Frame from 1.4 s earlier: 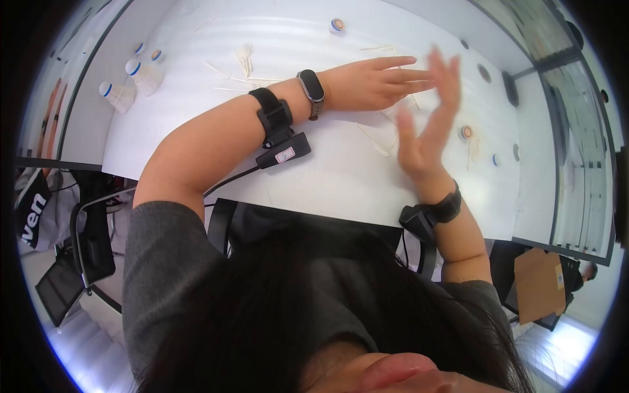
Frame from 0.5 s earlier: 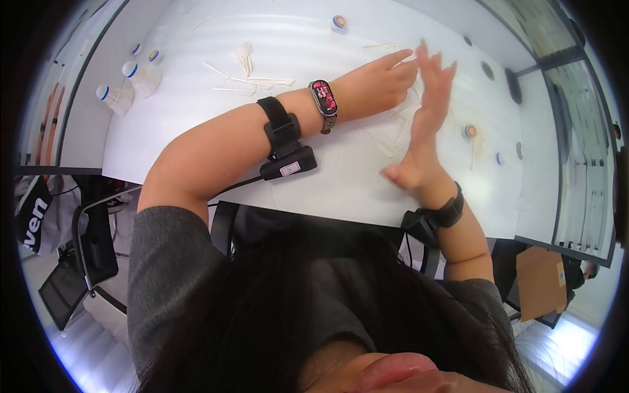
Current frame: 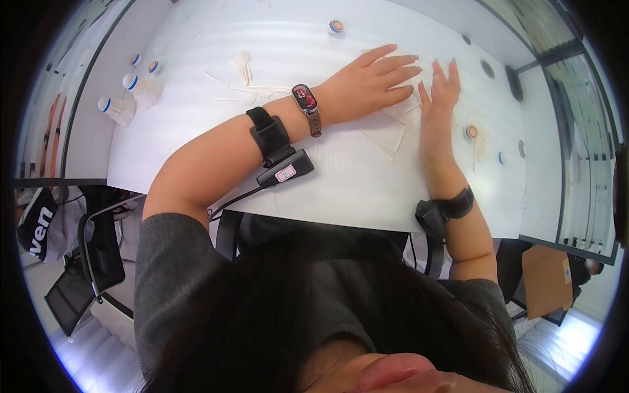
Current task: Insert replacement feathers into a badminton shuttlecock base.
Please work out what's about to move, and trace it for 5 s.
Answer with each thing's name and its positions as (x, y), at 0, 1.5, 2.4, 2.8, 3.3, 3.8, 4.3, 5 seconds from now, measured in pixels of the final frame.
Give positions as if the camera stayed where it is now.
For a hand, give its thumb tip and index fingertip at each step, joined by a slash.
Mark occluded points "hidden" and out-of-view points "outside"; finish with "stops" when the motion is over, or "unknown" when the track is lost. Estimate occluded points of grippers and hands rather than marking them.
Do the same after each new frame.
white plastic shuttlecock frame with blue-banded base: hidden (372, 54) (364, 50) (363, 52) (371, 61) (370, 64) (372, 65) (374, 74)
left hand: (388, 92)/(410, 89) (387, 49)/(393, 38) (379, 53)/(379, 23) (378, 59)/(380, 30) (382, 68)/(388, 49) (381, 69)/(387, 57) (384, 73)/(389, 60) (381, 93)/(387, 90)
right hand: (431, 84)/(454, 61) (405, 99)/(420, 52) (389, 134)/(398, 63) (388, 133)/(395, 68) (412, 100)/(422, 69) (384, 127)/(392, 101) (400, 113)/(398, 95) (409, 109)/(400, 96)

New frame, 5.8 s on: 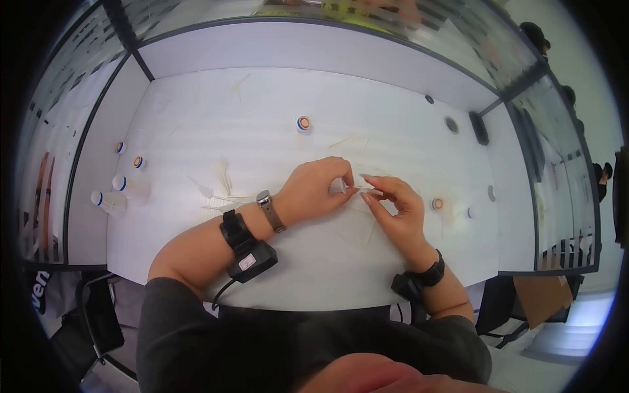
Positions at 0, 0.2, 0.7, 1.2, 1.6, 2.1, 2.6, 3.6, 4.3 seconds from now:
white feather: (371, 192) (370, 188) (369, 191) (367, 196) (379, 188) (381, 186) (377, 193) (388, 178) (389, 196)
left hand: (354, 192)/(346, 183) (356, 192)/(348, 183) (355, 192)/(346, 185) (356, 196)/(347, 188) (361, 203)/(353, 192) (361, 204)/(352, 194) (360, 201)/(349, 193) (359, 205)/(352, 197) (354, 205)/(349, 187)
right hand: (367, 198)/(368, 179) (369, 196)/(367, 180) (369, 199)/(363, 183) (363, 200)/(363, 188) (375, 189)/(373, 185) (374, 187)/(374, 183) (372, 192)/(370, 186) (384, 181)/(381, 184) (380, 197)/(385, 191)

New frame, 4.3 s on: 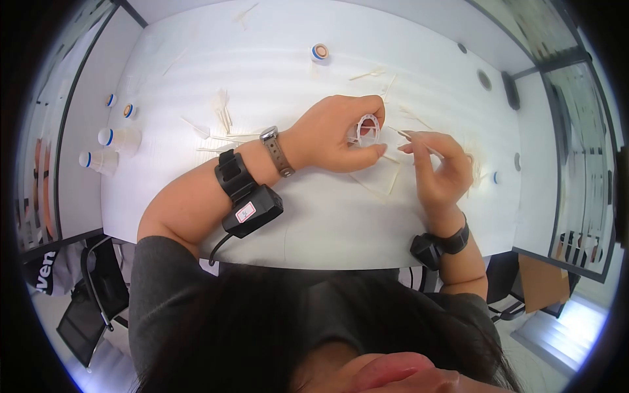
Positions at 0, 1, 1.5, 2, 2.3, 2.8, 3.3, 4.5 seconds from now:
white plastic shuttlecock frame with blue-banded base: (366, 130) (365, 129) (367, 138) (367, 139) (366, 149) (370, 147) (368, 145) (367, 142)
white feather: (421, 143) (395, 137) (394, 136) (389, 138) (404, 143) (399, 147) (395, 150) (392, 143)
left hand: (379, 149)/(373, 127) (383, 130)/(368, 121) (386, 149)/(369, 135) (387, 154)/(365, 140) (387, 161)/(364, 145) (387, 162)/(367, 141) (379, 152)/(370, 137) (380, 153)/(368, 137)
right hand: (410, 143)/(418, 136) (398, 147)/(403, 143) (413, 142)/(411, 133) (405, 144)/(402, 138) (404, 141)/(401, 138) (395, 147)/(395, 143) (393, 152)/(394, 148) (387, 147)/(395, 154)

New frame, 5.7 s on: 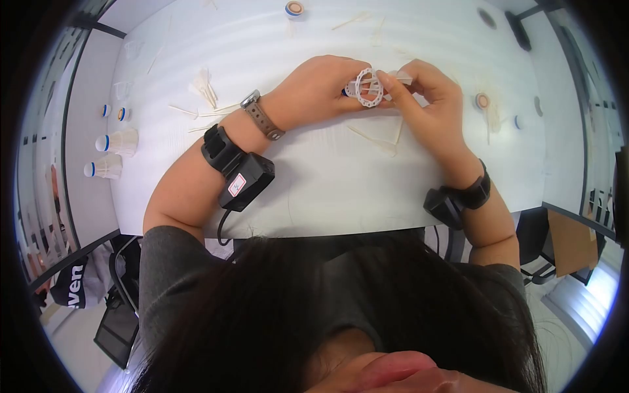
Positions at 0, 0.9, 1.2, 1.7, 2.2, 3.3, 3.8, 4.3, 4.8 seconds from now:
white plastic shuttlecock frame with blue-banded base: (364, 88) (362, 100) (362, 104) (362, 103) (368, 104) (364, 91) (365, 102) (359, 84) (332, 32)
white feather: (392, 80) (394, 98) (393, 101) (394, 104) (399, 103) (395, 92) (391, 101) (387, 72) (317, 6)
left hand: (371, 102)/(364, 85) (378, 128)/(351, 105) (375, 127)/(355, 104) (377, 124)/(353, 101) (376, 122)/(359, 101) (381, 126)/(355, 98) (376, 136)/(360, 107) (374, 124)/(352, 83) (339, 62)/(354, 29)
right hand: (383, 82)/(391, 88) (409, 105)/(370, 87) (409, 107)/(368, 96) (412, 101)/(371, 96) (426, 79)/(392, 100) (388, 83)/(391, 96) (388, 94)/(393, 105) (398, 87)/(401, 97) (423, 68)/(420, 40)

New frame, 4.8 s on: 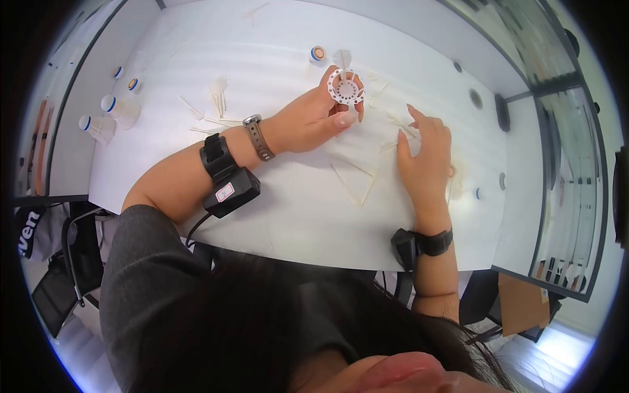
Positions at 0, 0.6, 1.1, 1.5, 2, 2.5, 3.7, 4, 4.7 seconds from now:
white plastic shuttlecock frame with blue-banded base: (346, 88) (349, 88) (351, 98) (350, 102) (351, 99) (352, 106) (355, 122) (353, 113) (352, 111)
white feather: (343, 63) (360, 62) (373, 76) (375, 81) (375, 78) (382, 87) (388, 114) (383, 94) (381, 94)
white feather: hidden hidden hidden (407, 120) (395, 130) (389, 126) (391, 131) (386, 132) (405, 133)
left hand: (346, 116)/(361, 89) (363, 132)/(360, 94) (362, 131)/(357, 108) (362, 130)/(354, 110) (366, 145)/(356, 110) (365, 139)/(354, 116) (362, 150)/(355, 131) (362, 145)/(353, 124) (369, 132)/(355, 121)
right hand: (405, 135)/(410, 111) (397, 133)/(404, 103) (404, 141)/(414, 94) (407, 133)/(434, 88) (388, 129)/(412, 98) (383, 129)/(378, 130) (416, 122)/(404, 135) (425, 122)/(402, 128) (408, 128)/(410, 130)

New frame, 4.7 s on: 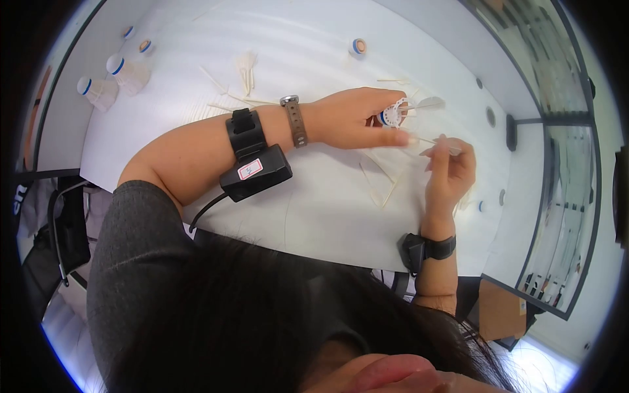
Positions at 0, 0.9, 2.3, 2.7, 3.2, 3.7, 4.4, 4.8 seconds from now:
white plastic shuttlecock frame with blue-banded base: (393, 114) (397, 123) (396, 123) (396, 122) (394, 123) (394, 131) stops
white feather: (426, 104) (426, 121) (424, 125) (424, 122) (423, 129) (420, 138) stops
white feather: (435, 143) (436, 143) (433, 148) (431, 143) (429, 144) (423, 149) (417, 147) (412, 145)
left hand: (410, 140)/(392, 124) (410, 148)/(390, 133) (400, 145)/(394, 122) (402, 144)/(392, 120) (398, 145)/(393, 122) (400, 152)/(392, 128) (391, 152)/(392, 131) (394, 153)/(390, 132)
right hand: (440, 140)/(440, 142) (453, 155)/(446, 145) (439, 154)/(444, 156) (432, 152)/(439, 151) (440, 150)/(438, 149) (429, 148)/(429, 151) (417, 149)/(422, 153) (413, 145)/(412, 156)

